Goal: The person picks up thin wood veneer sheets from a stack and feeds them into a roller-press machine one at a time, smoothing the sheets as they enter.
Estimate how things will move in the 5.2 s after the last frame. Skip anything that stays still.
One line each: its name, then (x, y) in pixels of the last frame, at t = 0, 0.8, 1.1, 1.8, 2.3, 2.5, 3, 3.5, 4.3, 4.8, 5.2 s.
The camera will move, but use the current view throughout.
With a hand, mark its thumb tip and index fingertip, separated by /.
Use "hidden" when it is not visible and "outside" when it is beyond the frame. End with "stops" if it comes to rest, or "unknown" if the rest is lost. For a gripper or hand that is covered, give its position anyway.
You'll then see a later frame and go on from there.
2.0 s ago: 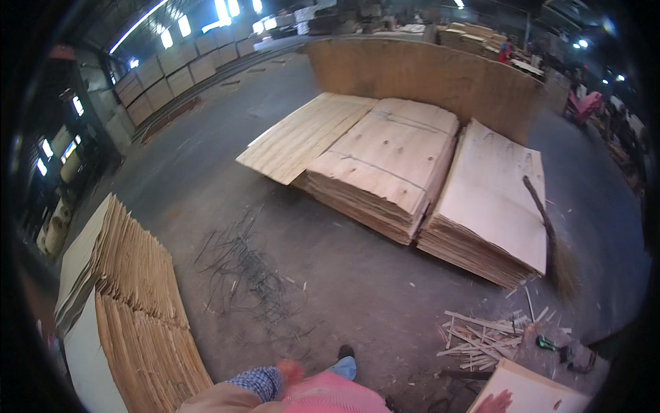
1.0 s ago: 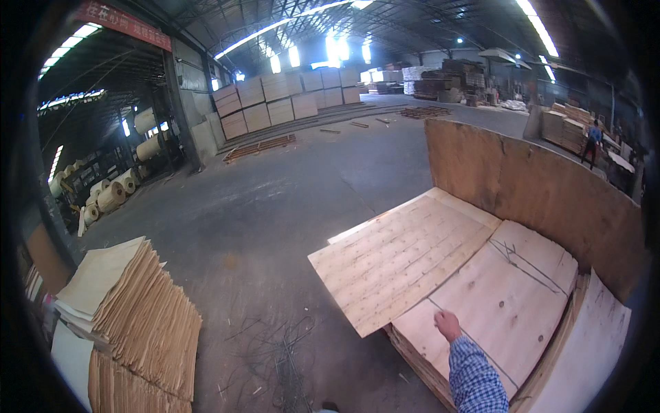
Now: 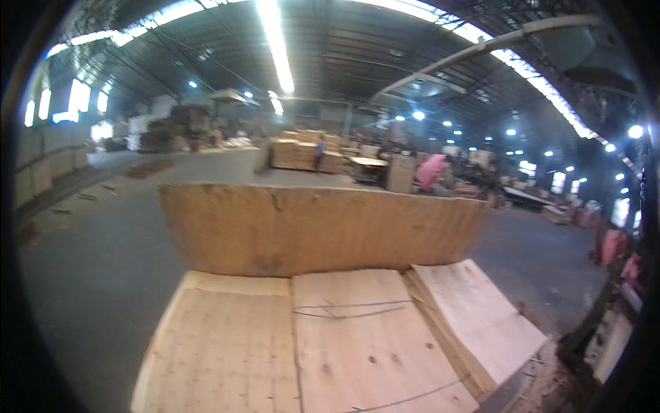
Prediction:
cracked veneer sheet with many small knots: (222, 356) (225, 392) (221, 402) (221, 404) (222, 407) (218, 407) (224, 411) outside outside outside outside

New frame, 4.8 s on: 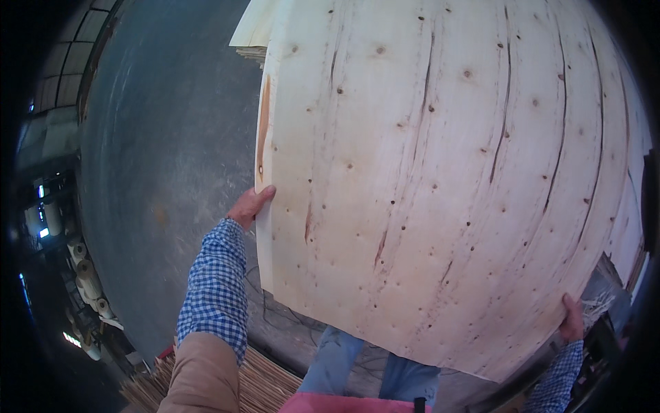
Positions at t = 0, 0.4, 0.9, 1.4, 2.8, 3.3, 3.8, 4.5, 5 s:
cracked veneer sheet with many small knots: (443, 155) (422, 162) (481, 154) (535, 289) hidden hidden hidden (564, 401) (562, 404)
left hand: (276, 188)/(276, 188) (250, 202)/(256, 197) (241, 264)/(239, 244) (210, 353)/(202, 327) unknown
right hand: (568, 296)/(564, 287) (560, 286)/(553, 278) (555, 302)/(556, 286) (542, 385)/(548, 366) unknown

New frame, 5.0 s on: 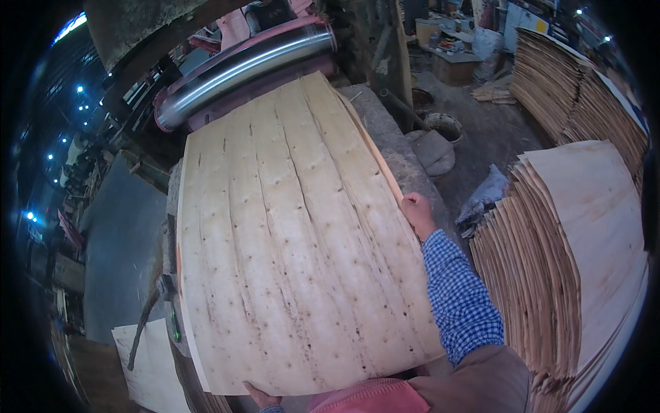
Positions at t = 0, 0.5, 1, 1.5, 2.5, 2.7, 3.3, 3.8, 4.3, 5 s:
cracked veneer sheet with many small knots: (294, 227) (299, 229) (289, 226) (267, 249) (204, 297) (204, 297) (276, 297) (267, 293) (187, 319) (218, 170)
thin veneer strip: (382, 165) (411, 136) (393, 127) hidden (141, 346) (148, 312) hidden hidden hidden hidden
left hand: (249, 381)/(254, 376) (247, 382)/(259, 367) (247, 380)/(257, 365) (252, 379)/(265, 365) (207, 412)/(211, 412) (196, 381)/(200, 381) (233, 387)/(249, 379) (268, 394)/(292, 388) (254, 386)/(252, 367) (250, 232)/(258, 232)
right hand: (404, 200)/(402, 199) (444, 187)/(444, 189) (404, 187)/(403, 189) (625, 103)/(593, 66) (148, 345)/(151, 341) (188, 355)/(191, 345) (434, 321)/(441, 307) (422, 315)/(412, 304) (437, 298)/(423, 281) (422, 319)/(437, 301)

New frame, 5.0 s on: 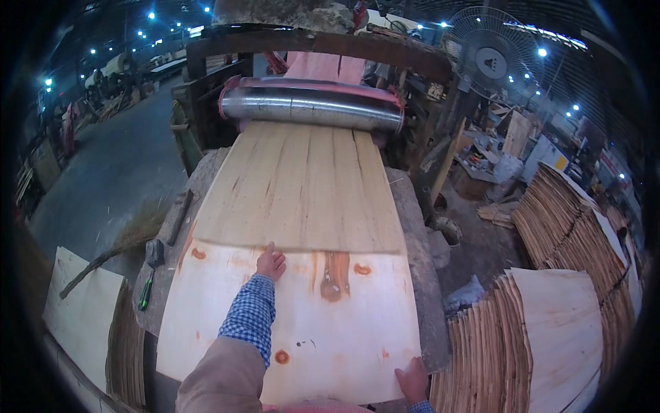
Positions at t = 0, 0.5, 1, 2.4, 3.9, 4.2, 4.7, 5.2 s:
cracked veneer sheet with many small knots: (304, 186) (405, 195) (405, 195) hidden hidden hidden hidden hidden
pale veneer sheet with a long brown knot: (294, 315) (302, 282) (305, 257) (315, 169) hidden hidden hidden hidden
pale veneer sheet with brown knots: hidden hidden hidden (303, 299) (326, 228) (325, 210) (345, 176) (345, 176)
pale veneer sheet with three large knots: hidden hidden hidden hidden (302, 358) (302, 358) (324, 300) (306, 293)
left hand: (273, 247)/(279, 251) (252, 371)/(267, 375) (241, 374)/(246, 358) (275, 333)/(278, 332) (248, 294)/(252, 288) (255, 249)/(260, 250) (245, 374)/(261, 375) (235, 372)/(242, 361)
right hand: (398, 373)/(413, 362) (421, 354)/(422, 347) (430, 346)/(420, 335) (419, 363)/(427, 360) (399, 362)/(405, 352) (404, 372)/(413, 363) (426, 349)/(423, 344) (430, 345)/(418, 340)

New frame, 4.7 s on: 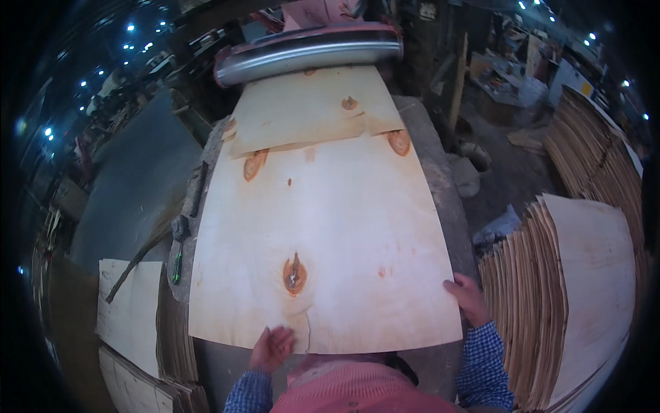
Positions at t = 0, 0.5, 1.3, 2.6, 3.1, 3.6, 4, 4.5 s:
pale veneer sheet with three large knots: (320, 237) (296, 232) (293, 162) (300, 86) hidden hidden hidden hidden
pale veneer sheet with a curved notch: hidden hidden (313, 313) (278, 240) (262, 206) (254, 150) (267, 109) (267, 109)
plain pale veneer sheet with a split: hidden hidden hidden hidden (245, 262) (245, 262) (245, 262) (285, 268)
left hand: (268, 329)/(284, 328) (251, 327)/(259, 316) (258, 257)/(266, 251) (253, 330)/(260, 316) (255, 319)/(263, 304) (281, 227)/(283, 221) (291, 264)/(298, 264) (241, 342)/(261, 327)
right hand: (444, 284)/(443, 278) (447, 278)/(434, 273) (428, 295)/(431, 286) (448, 276)/(433, 268) (457, 258)/(439, 251) (429, 311)/(439, 299) (444, 298)/(448, 292) (450, 275)/(434, 268)

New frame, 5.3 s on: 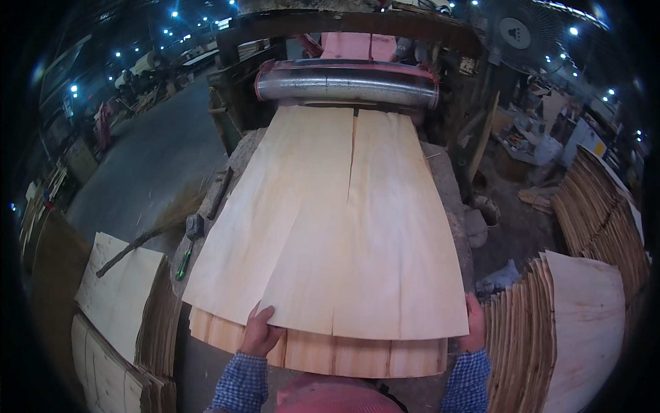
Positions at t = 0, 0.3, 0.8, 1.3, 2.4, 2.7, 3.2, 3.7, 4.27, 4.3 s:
plain pale veneer sheet with a split: (332, 217) (335, 182) (343, 161) (362, 139) hidden hidden hidden hidden hidden hidden
orange veneer sheet with dark cracks: (330, 354) (330, 354) (330, 354) (345, 263) (348, 196) (345, 170) (374, 127) (374, 127) hidden hidden
orange streaked veneer sheet: hidden hidden hidden hidden (334, 343) (334, 343) (338, 269) (334, 245) (342, 230) (340, 226)
left hand: (273, 308)/(279, 294) (292, 255)/(296, 244) (307, 243)/(311, 245) (280, 365)/(297, 374) (290, 279)/(299, 276) (304, 234)/(310, 234) (286, 318)/(299, 320) (247, 344)/(271, 350) (278, 343)/(289, 336) (279, 334)/(289, 329)
right hand: (468, 295)/(453, 293) (430, 335)/(435, 328) (435, 339)/(441, 338) (442, 307)/(436, 298) (455, 305)/(450, 300) (429, 341)/(440, 330) (444, 325)/(444, 319) (455, 314)/(446, 304) (466, 295)/(459, 281) (465, 294)/(460, 281)

